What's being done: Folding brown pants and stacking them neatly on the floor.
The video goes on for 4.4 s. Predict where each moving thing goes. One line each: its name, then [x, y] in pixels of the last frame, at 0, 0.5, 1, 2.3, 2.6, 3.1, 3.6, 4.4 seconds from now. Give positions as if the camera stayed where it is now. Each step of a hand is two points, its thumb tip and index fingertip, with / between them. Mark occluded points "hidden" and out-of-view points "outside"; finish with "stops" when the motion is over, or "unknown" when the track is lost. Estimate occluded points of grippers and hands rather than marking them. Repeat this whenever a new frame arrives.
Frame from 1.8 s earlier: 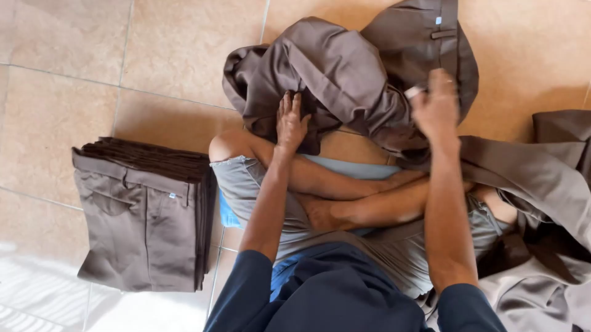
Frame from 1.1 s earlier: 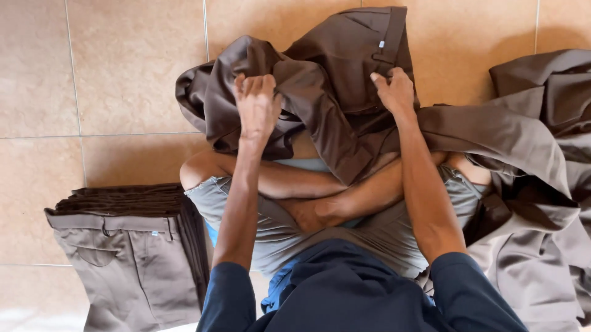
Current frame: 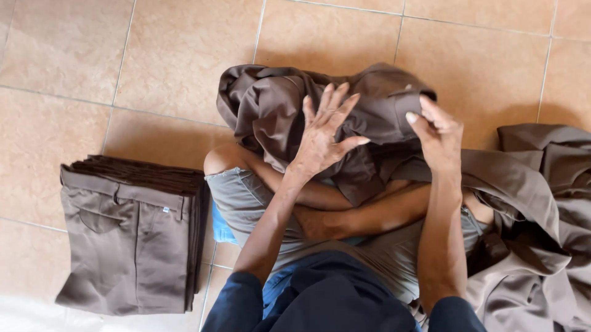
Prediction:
brown pants: [356, 120] [302, 101] [301, 114] [288, 112] [319, 128] [348, 23] [327, 82] [326, 91]
left hand: [368, 142]/[357, 95] [234, 59]/[228, 49] [242, 102]/[247, 106] [356, 79]/[347, 64] [425, 123]/[425, 114] [234, 11]/outside [241, 38]/[231, 43] [179, 112]/[164, 118]
right hand: [411, 118]/[422, 98] [384, 113]/[377, 108] [371, 134]/[368, 133] [324, 171]/[310, 157] [256, 145]/[280, 104] [435, 55]/[446, 41] [311, 136]/[309, 132] [360, 160]/[354, 144]

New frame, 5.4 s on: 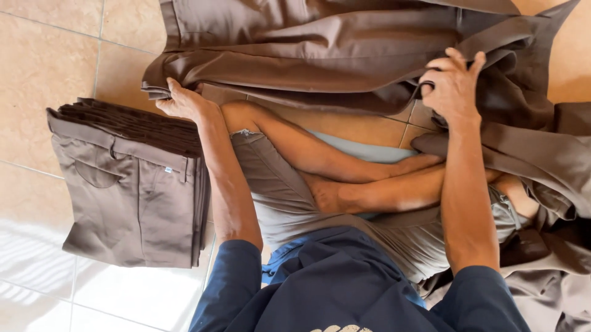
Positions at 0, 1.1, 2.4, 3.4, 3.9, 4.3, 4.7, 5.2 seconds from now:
brown pants: [356, 55] [337, 30] outside [320, 33] [313, 32] [305, 33] [317, 34] [314, 42]
left hand: [166, 81]/[164, 86] [133, 46]/[127, 54] outside [279, 89]/[281, 81] [277, 85]/[278, 84] [275, 87]/[280, 86] [278, 88]/[282, 88] [282, 88]/[284, 89]
right hand: [430, 81]/[425, 84] [432, 104]/[429, 101] [586, 6]/outside [462, 76]/[468, 87] [463, 81]/[464, 88] [454, 94]/[461, 99] [471, 82]/[476, 88] [465, 98]/[472, 101]

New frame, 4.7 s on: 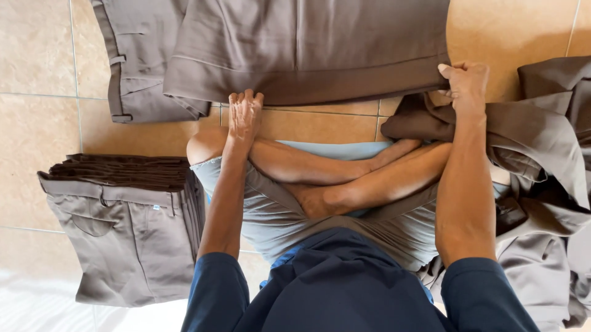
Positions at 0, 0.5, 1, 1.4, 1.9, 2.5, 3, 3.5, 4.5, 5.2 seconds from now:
brown pants: [282, 46] [282, 53] [281, 58] [290, 59] [270, 55] [248, 50] [286, 50] [261, 54] [277, 61] [267, 59]
left hand: [253, 103]/[257, 102] [258, 102]/[260, 103] [324, 107]/[325, 107] [325, 108]/[325, 105] [330, 113]/[330, 110] [355, 111]/[352, 95] [360, 81]/[345, 81] [290, 77]/[285, 75] [298, 96]/[296, 96] [322, 129]/[325, 132]
right hand: [443, 68]/[448, 73] [442, 83]/[449, 85] [445, 71]/[450, 80] [446, 82]/[450, 82] [443, 18]/[446, 14] [363, 60]/[372, 57] [463, 50]/[487, 55] [415, 48]/[429, 53] [440, 52]/[450, 48] [260, 46]/[263, 35]

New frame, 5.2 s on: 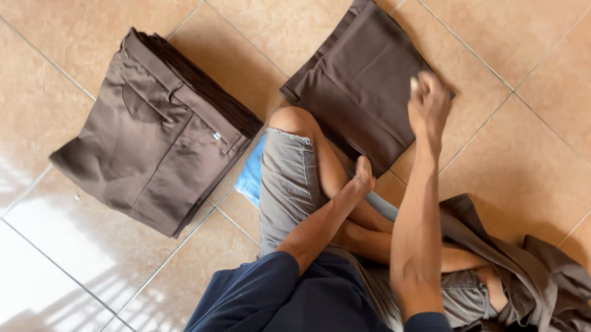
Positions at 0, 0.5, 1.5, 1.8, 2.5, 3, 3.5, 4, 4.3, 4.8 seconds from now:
brown pants: [368, 88] [401, 107] [428, 120] [457, 111] [441, 116] [446, 118] [444, 113] [444, 104] [449, 101] [445, 104]
left hand: [364, 169]/[361, 173] [402, 172]/[391, 177] [384, 108]/[372, 95] [472, 67]/[488, 49] [407, 176]/[419, 147] [387, 129]/[371, 116] [395, 147]/[382, 140] [380, 126]/[381, 93] [424, 86]/[428, 65] [426, 71]/[426, 44]
right hand: [418, 86]/[423, 81] [444, 155]/[450, 160] [454, 163]/[469, 172] [466, 163]/[463, 174] [470, 173]/[455, 178] [429, 154]/[427, 164] [428, 161]/[439, 165] [453, 162]/[475, 158] [443, 145]/[469, 145] [442, 146]/[468, 144]

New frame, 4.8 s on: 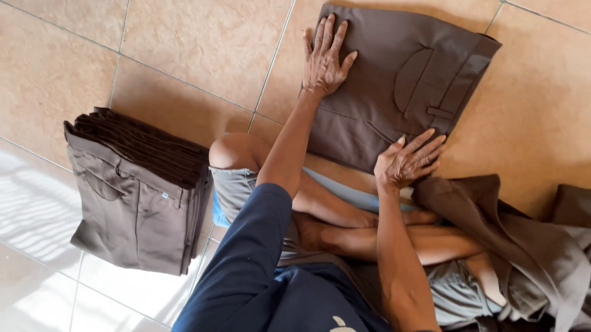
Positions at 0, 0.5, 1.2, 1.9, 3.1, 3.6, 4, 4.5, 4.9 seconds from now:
brown pants: [392, 88] [406, 97] [400, 91] [405, 107] [397, 111] [403, 111] [399, 111] [394, 116] [397, 116]
left hand: [359, 51]/[345, 20] [328, 111]/[322, 96] [330, 116]/[319, 95] [329, 115]/[308, 96] [336, 120]/[321, 99] [323, 108]/[313, 101] [320, 112]/[311, 107] stops
right hand: [404, 138]/[434, 131] [442, 142]/[471, 140] [439, 157]/[455, 137] [457, 153]/[469, 156] [444, 154]/[468, 151] [447, 150]/[467, 152] [454, 153]/[466, 152] [447, 154]/[463, 152] [447, 150]/[462, 152]

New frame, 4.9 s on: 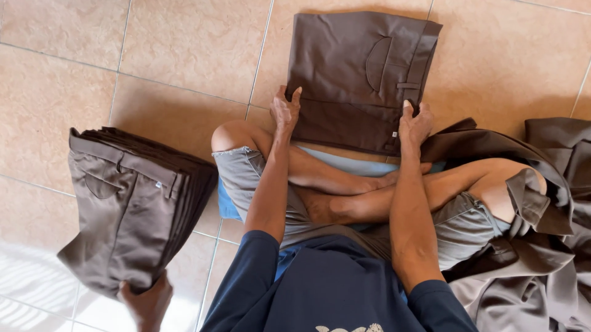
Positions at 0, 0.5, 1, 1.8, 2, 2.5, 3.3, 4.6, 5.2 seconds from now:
brown pants: [360, 81] [359, 79] [361, 82] [357, 80] [316, 78] [81, 209] [94, 269] [118, 217] [133, 209]
left hand: [300, 88]/[289, 89] [300, 88]/[289, 88] [301, 84]/[288, 86] [293, 83]/[288, 80] [255, 84]/[249, 85] [78, 238]/[75, 245] [119, 308]/[116, 313] [153, 267]/[136, 261] [172, 192]/[158, 188]
right hand: [407, 102]/[420, 103] [409, 100]/[424, 100] [407, 100]/[426, 101] [407, 89]/[413, 84] [382, 71]/[385, 68] [182, 113]/[173, 108] [131, 202]/[102, 191] [179, 187]/[153, 174] [186, 129]/[178, 124]

